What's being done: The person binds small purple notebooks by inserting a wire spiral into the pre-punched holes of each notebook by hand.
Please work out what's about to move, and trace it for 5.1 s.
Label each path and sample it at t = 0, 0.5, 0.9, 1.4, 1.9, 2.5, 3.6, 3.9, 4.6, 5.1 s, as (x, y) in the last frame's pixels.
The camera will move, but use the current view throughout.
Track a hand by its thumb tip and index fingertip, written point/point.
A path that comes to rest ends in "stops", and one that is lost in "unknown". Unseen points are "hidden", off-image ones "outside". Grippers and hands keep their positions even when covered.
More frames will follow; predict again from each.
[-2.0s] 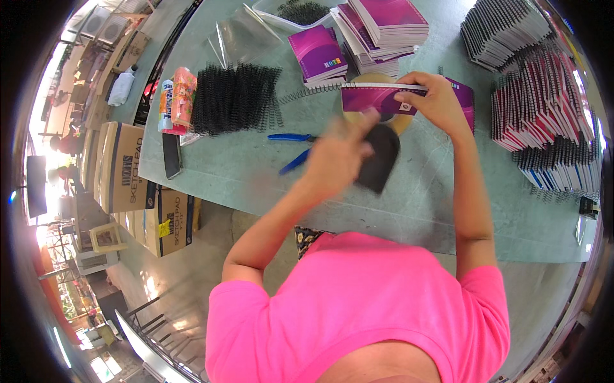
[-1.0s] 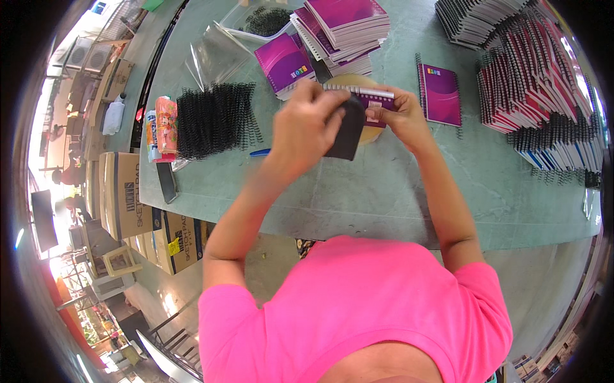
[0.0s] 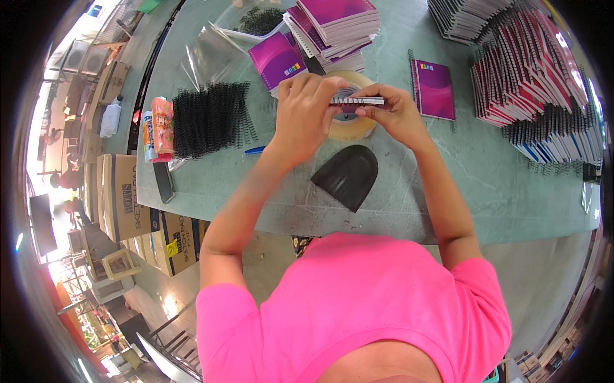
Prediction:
black rubber pad: (347, 176) (347, 176) (347, 176) (347, 176) (355, 139) (348, 99) (355, 165) stops
small purple notebook: (345, 103) (350, 106) (347, 104) (349, 109) (358, 99) (374, 102) (335, 106) (334, 107) (448, 67) (431, 85)
black wire spiral: (336, 101) (338, 103) (334, 101) (321, 104) (307, 100) hidden (336, 97) (337, 100) (434, 55) (412, 82)
left hand: (339, 109)/(343, 90) (343, 107)/(341, 92) (346, 105)/(342, 92) (344, 107)/(339, 93) (338, 127)/(335, 115) (351, 106)/(351, 87) (378, 107)/(377, 94) (377, 109)/(378, 97) (392, 117)/(395, 97) (327, 99)/(326, 86)
right hand: (358, 113)/(354, 98) (366, 107)/(356, 96) (360, 103)/(350, 93) (360, 106)/(352, 94) (374, 89)/(356, 92) (377, 94)/(360, 100) (371, 106)/(366, 107) (372, 106)/(367, 105) (435, 90)/(436, 68) (410, 114)/(414, 89)

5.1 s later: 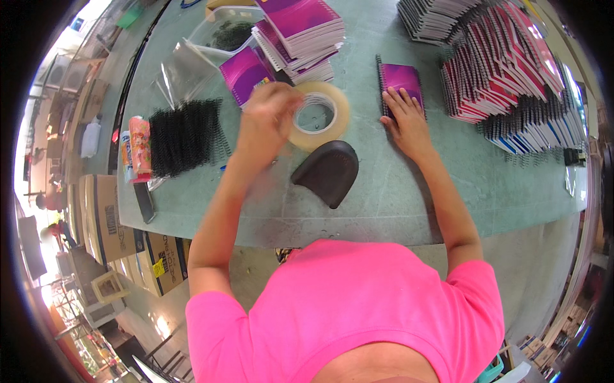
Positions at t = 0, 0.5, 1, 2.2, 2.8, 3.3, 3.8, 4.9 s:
black rubber pad: (327, 172) (327, 172) (327, 172) (327, 172) (327, 172) (327, 172) (327, 172) (284, 143)
small purple notebook: (246, 74) (237, 82) (298, 116) (291, 112) (302, 108) (305, 107) (301, 110) (313, 107)
black wire spiral: hidden hidden hidden (219, 124) (282, 147) (260, 138) (258, 123) (268, 101)
left hand: (297, 110)/(295, 97) (252, 117)/(254, 106) (294, 122)/(280, 95) (217, 120)/(209, 128) (275, 130)/(278, 105) (273, 118)/(277, 107) (269, 103)/(268, 107) (283, 144)/(286, 117)
right hand: (382, 119)/(385, 93) (365, 115)/(370, 83) (328, 113)/(325, 101) (301, 107)/(301, 98) (298, 108)/(302, 95) (297, 109)/(304, 99) (295, 110)/(292, 100) (333, 107)/(329, 97)

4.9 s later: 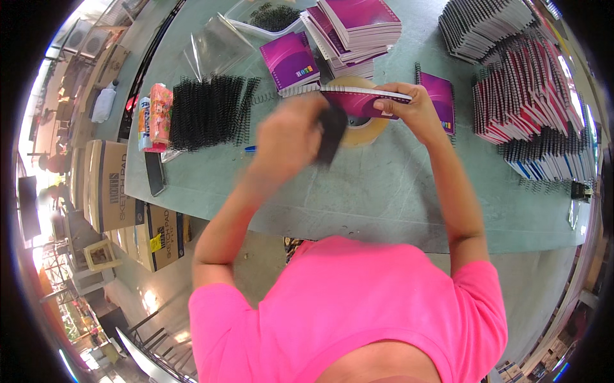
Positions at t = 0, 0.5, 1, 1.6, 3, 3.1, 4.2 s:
black rubber pad: (326, 132) (338, 110) (359, 125) (369, 178) (362, 175) stops
small purple notebook: (365, 101) (368, 105) (379, 105) (348, 107) (457, 83) (454, 83) (437, 90)
black wire spiral: (312, 88) (355, 94) (375, 101) (340, 100) (463, 65) (461, 66) (417, 83)
left hand: (323, 133)/(330, 107) (329, 100)/(336, 85) (361, 117)/(373, 103) (375, 163)/(378, 147) (410, 104)/(408, 78) (422, 95)/(416, 69) (368, 90)/(370, 78)
right hand: (376, 106)/(372, 95) (372, 110)/(367, 97) (374, 115)/(366, 100) (373, 108)/(361, 93) (474, 108)/(471, 95) (478, 104)/(473, 93) (460, 115)/(466, 99)

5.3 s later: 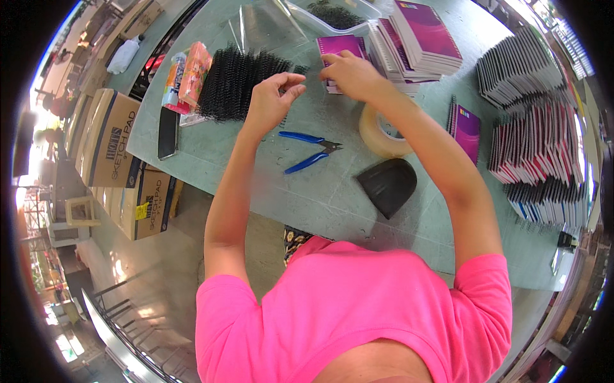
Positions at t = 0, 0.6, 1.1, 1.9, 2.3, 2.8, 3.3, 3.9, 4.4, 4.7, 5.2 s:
small purple notebook: (342, 56) (342, 56) (342, 56) (343, 60) (347, 61) (408, 121) (398, 120) stops
black wire spiral: hidden hidden hidden hidden hidden hidden hidden (287, 87) (340, 119) (339, 133) (336, 99)
left hand: (302, 87)/(300, 77) (310, 96)/(310, 92) (308, 100)/(307, 96) (323, 98)/(323, 93) (325, 97)/(324, 86) (392, 123)/(390, 109) (392, 128)/(390, 118) (288, 88)/(285, 81) (367, 107)/(359, 104) (360, 101)/(356, 113) (359, 108)/(356, 95)
right hand: (338, 87)/(321, 74) (347, 83)/(331, 77) (348, 84)/(332, 78) (348, 84)/(334, 78) (351, 74)/(332, 66) (419, 129)/(425, 111) (413, 117)/(417, 104) (395, 108)/(386, 98) (387, 106)/(382, 96) (384, 111)/(379, 101) (378, 104)/(383, 98)

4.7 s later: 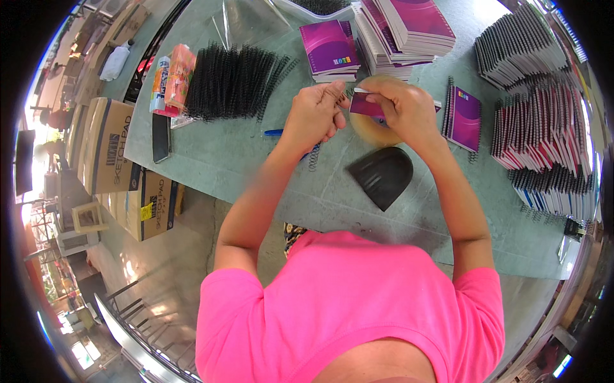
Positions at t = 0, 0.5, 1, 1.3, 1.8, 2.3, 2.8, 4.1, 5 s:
black rubber pad: (381, 176) (381, 176) (395, 160) (360, 113) (378, 98) (378, 86) (397, 100) (369, 178) (369, 178)
small purple notebook: (386, 104) (385, 106) (393, 107) (400, 105) (408, 108) (408, 109) (416, 112) (399, 109) (407, 113)
black wire spiral: (324, 124) (318, 90) (334, 87) (353, 80) (403, 95) (403, 97) hidden (396, 97) (401, 99)
left hand: (344, 90)/(342, 102) (343, 97)/(339, 83) (380, 156)/(387, 126) (352, 114)/(358, 91) (373, 92)/(388, 72) (387, 91)/(399, 73) (400, 97)/(412, 79) (396, 107)/(396, 91) (411, 108)/(410, 94)
right hand: (371, 98)/(365, 88) (363, 92)/(368, 84) (407, 111)/(405, 96) (405, 104)/(401, 93) (406, 107)/(404, 92) (408, 114)/(403, 98) (406, 116)/(399, 101) (411, 108)/(409, 96) (417, 117)/(411, 107)

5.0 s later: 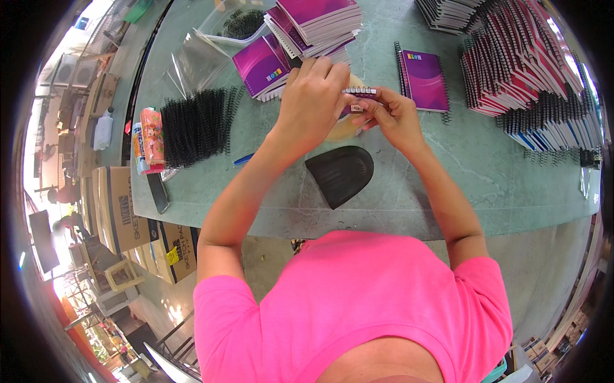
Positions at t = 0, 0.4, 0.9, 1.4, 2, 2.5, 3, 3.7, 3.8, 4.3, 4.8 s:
small purple notebook: (343, 101) (338, 101) (334, 107) (422, 75) (425, 58) (420, 61) stops
small purple notebook: (261, 65) (261, 65) (261, 65) (261, 65) (261, 65) (261, 65) (258, 72) (344, 99) (345, 103) (348, 89) (331, 97)
black wire spiral: (326, 92) (324, 92) (325, 99) (402, 71) (405, 50) (401, 54) stops
punched white sheet with purple cover: hidden hidden hidden hidden hidden hidden hidden (260, 75) (260, 75) (312, 92) (325, 110)
left hand: (348, 95)/(342, 81) (357, 98)/(354, 84) (376, 111)/(376, 100) (401, 109)/(402, 87) (412, 77)/(398, 57) (293, 87)/(289, 72) (256, 102)/(259, 82) (326, 117)/(321, 90) (279, 108)/(278, 78) (308, 91)/(307, 79) (313, 98)/(290, 77)
right hand: (363, 100)/(356, 92) (365, 102)/(358, 98) (375, 110)/(370, 98) (407, 103)/(417, 75) (438, 75)/(436, 51) (437, 84)/(430, 64) (328, 106)/(308, 91) (355, 105)/(353, 88) (356, 111)/(356, 96) (358, 90)/(357, 76) (348, 107)/(345, 89)

